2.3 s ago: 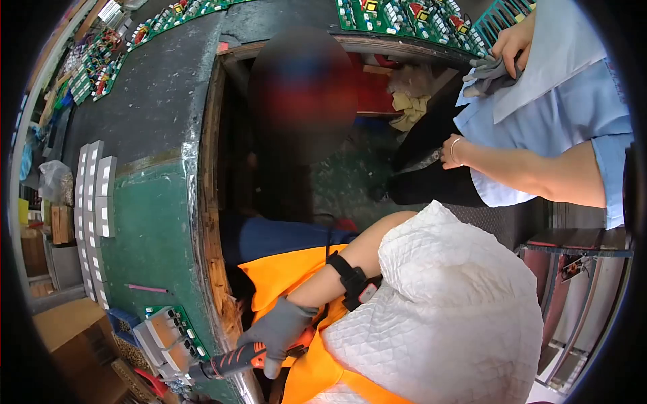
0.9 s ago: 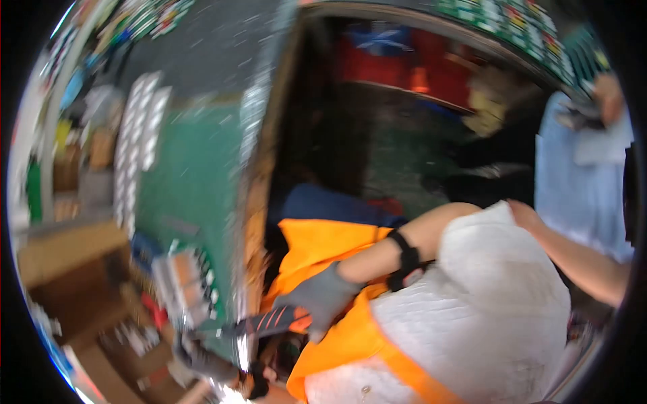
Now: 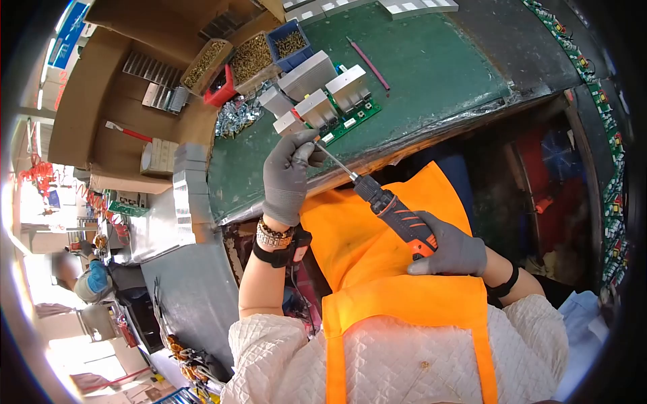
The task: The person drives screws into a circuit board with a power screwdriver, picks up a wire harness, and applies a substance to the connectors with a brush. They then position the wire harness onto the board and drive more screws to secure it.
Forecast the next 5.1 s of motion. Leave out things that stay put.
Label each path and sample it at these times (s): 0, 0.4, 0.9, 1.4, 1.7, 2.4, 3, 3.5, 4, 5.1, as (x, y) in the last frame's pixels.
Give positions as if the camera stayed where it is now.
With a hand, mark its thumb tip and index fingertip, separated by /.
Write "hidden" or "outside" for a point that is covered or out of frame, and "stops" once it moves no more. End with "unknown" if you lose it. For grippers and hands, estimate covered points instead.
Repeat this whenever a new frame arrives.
black and orange power screwdriver: (396, 214) (393, 216) (392, 201) (390, 199) (386, 199) (386, 199) (385, 197) (416, 188) (419, 169) (372, 213)
left hand: (309, 144)/(316, 134) (309, 144)/(313, 133) (318, 133)/(310, 87) (320, 131)/(309, 89) (318, 128)/(309, 89) (318, 127)/(310, 90) (318, 127)/(309, 91) (286, 51)/(288, 41) (292, 50)/(295, 45) (262, 158)/(273, 155)
right hand: (410, 272)/(406, 225) (425, 264)/(397, 237) (397, 243)/(397, 212) (400, 238)/(392, 217) (395, 243)/(386, 218) (390, 244)/(387, 215) (396, 234)/(381, 216) (431, 242)/(415, 208) (433, 220)/(418, 184) (391, 263)/(379, 217)

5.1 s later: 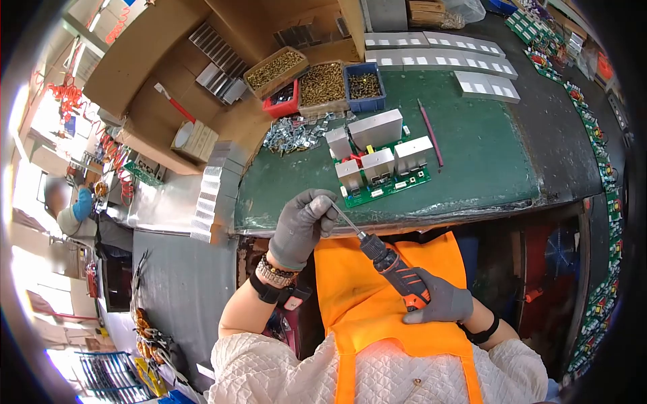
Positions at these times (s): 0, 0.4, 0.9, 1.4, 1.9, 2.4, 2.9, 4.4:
black and orange power screwdriver: (398, 275) (398, 280) (406, 266) (404, 270) (399, 272) (405, 272) (398, 268) (434, 264)
left hand: (323, 198)/(332, 198) (322, 202)/(327, 207) (307, 142)/(304, 136) (302, 140)/(308, 142) (317, 169)/(332, 167) (338, 189)/(332, 157) (349, 189)/(346, 157) (348, 99)/(355, 89)
right hand: (403, 322)/(401, 279) (402, 326)/(401, 284) (403, 318)/(406, 278) (403, 322)/(405, 279) (398, 324)/(400, 280) (403, 315)/(406, 282) (397, 305)/(397, 281) (431, 315)/(428, 277)

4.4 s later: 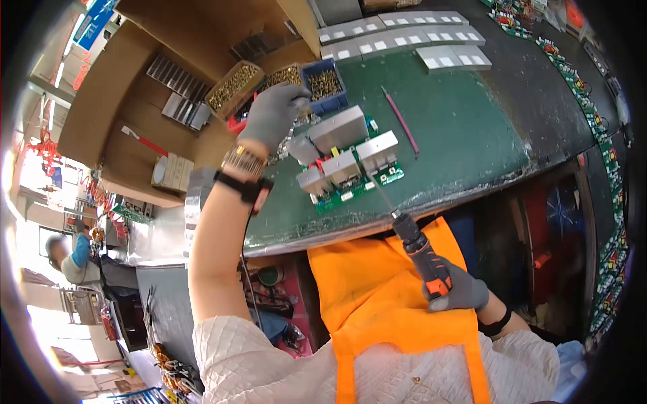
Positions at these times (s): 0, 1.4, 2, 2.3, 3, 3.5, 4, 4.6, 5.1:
black and orange power screwdriver: (424, 258) (386, 276) (392, 277) (403, 265) (406, 269) (420, 267) (426, 271) (431, 274) (433, 272)
small silver metal clip: hidden hidden hidden hidden hidden (344, 161) (359, 174) (377, 188) (378, 188)
left hand: (302, 105)/(308, 93) (288, 206)/(303, 203) (278, 197)/(287, 182) (266, 144)/(272, 132) (277, 136)/(277, 134) (332, 176)/(329, 173) (351, 186)/(346, 183) (367, 201)/(362, 197) (371, 200)/(367, 194)
right hand: (429, 311)/(421, 271) (394, 325)/(389, 278) (399, 327)/(397, 284) (406, 319)/(405, 277) (407, 322)/(409, 277) (419, 319)/(418, 276) (423, 320)/(424, 279) (430, 319)/(430, 280) (433, 317)/(433, 281)

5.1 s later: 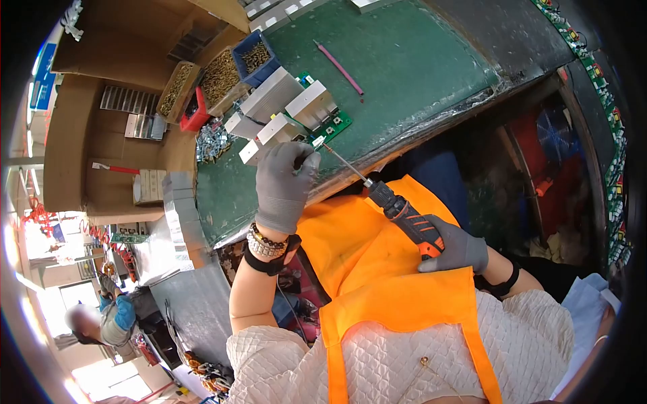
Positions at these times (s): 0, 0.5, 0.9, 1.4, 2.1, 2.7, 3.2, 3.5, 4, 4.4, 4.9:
black and orange power screwdriver: (409, 220) (412, 209) (403, 194) (400, 196) (395, 191) (420, 190) (411, 196) (389, 217) (385, 231) (391, 235) (402, 206)
small silver metal clip: (318, 142) (332, 130) hidden hidden hidden hidden hidden hidden hidden hidden hidden
left hand: (314, 157)/(308, 152) (325, 145)/(322, 137) (320, 125)/(319, 115) (309, 120)/(312, 79) (313, 118)/(310, 76) (264, 63)/(264, 58) (252, 64)/(259, 62) (262, 128)/(269, 125) (255, 158)/(270, 148) (272, 166)/(285, 160) (316, 139)/(295, 92)
right hand: (418, 271)/(414, 230) (419, 262)/(414, 220) (408, 239)/(403, 205) (409, 240)/(398, 213) (408, 242)/(400, 217) (431, 241)/(418, 204) (421, 259)/(409, 207) (406, 280)/(392, 222) (398, 291)/(388, 233) (405, 291)/(395, 241) (408, 257)/(408, 217)

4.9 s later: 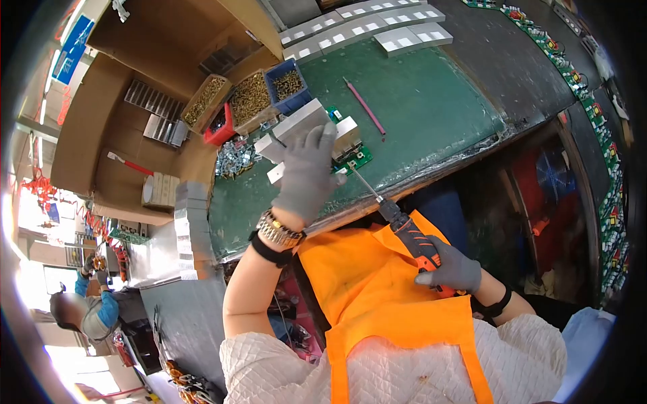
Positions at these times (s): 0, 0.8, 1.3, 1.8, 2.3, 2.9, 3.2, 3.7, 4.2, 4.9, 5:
black and orange power screwdriver: (412, 237) (408, 231) (407, 231) (403, 232) (408, 233) (406, 231) stops
right hand: (416, 282)/(416, 248) (414, 272)/(409, 242) (411, 272)/(408, 244) (405, 271)/(403, 247) (413, 276)/(410, 241) (408, 272)/(408, 244) (408, 272)/(408, 244) (407, 273)/(408, 242) (408, 271)/(406, 242) stops

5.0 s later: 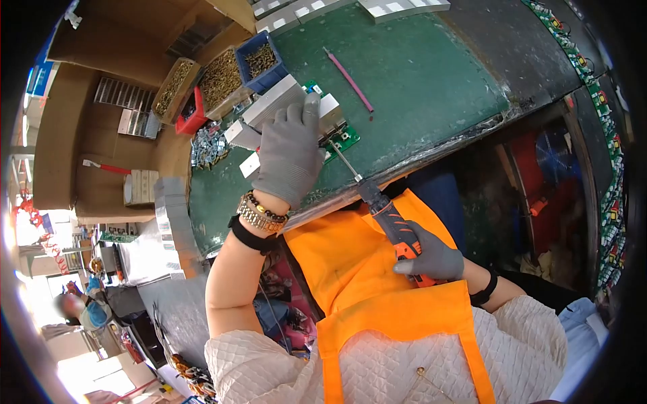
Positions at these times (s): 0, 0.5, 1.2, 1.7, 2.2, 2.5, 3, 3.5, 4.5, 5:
black and orange power screwdriver: (393, 222) (392, 221) (388, 219) (404, 212) (405, 210) (402, 210) (412, 219) (470, 146) (326, 75) hidden
green circuit board with heat sinks: (291, 124) (291, 124) (291, 124) (291, 124) (291, 124) (291, 124) (294, 129) (266, 133) (288, 127) (288, 127)
left hand: (315, 145)/(313, 98) (319, 145)/(310, 97) (326, 149)/(312, 101) (334, 138)/(311, 107) (336, 138)/(311, 107) (339, 143)/(314, 110) (331, 134)/(312, 109) (209, 134)/(219, 119) (257, 200)/(252, 194) (257, 201)/(253, 197)
right hand: (396, 270)/(394, 235) (395, 269)/(393, 235) (398, 265)/(387, 246) (407, 262)/(403, 233) (410, 260)/(404, 231) (408, 261)/(399, 235) (427, 262)/(406, 246) (470, 187)/(471, 139) outside (71, 27)/(72, 38)

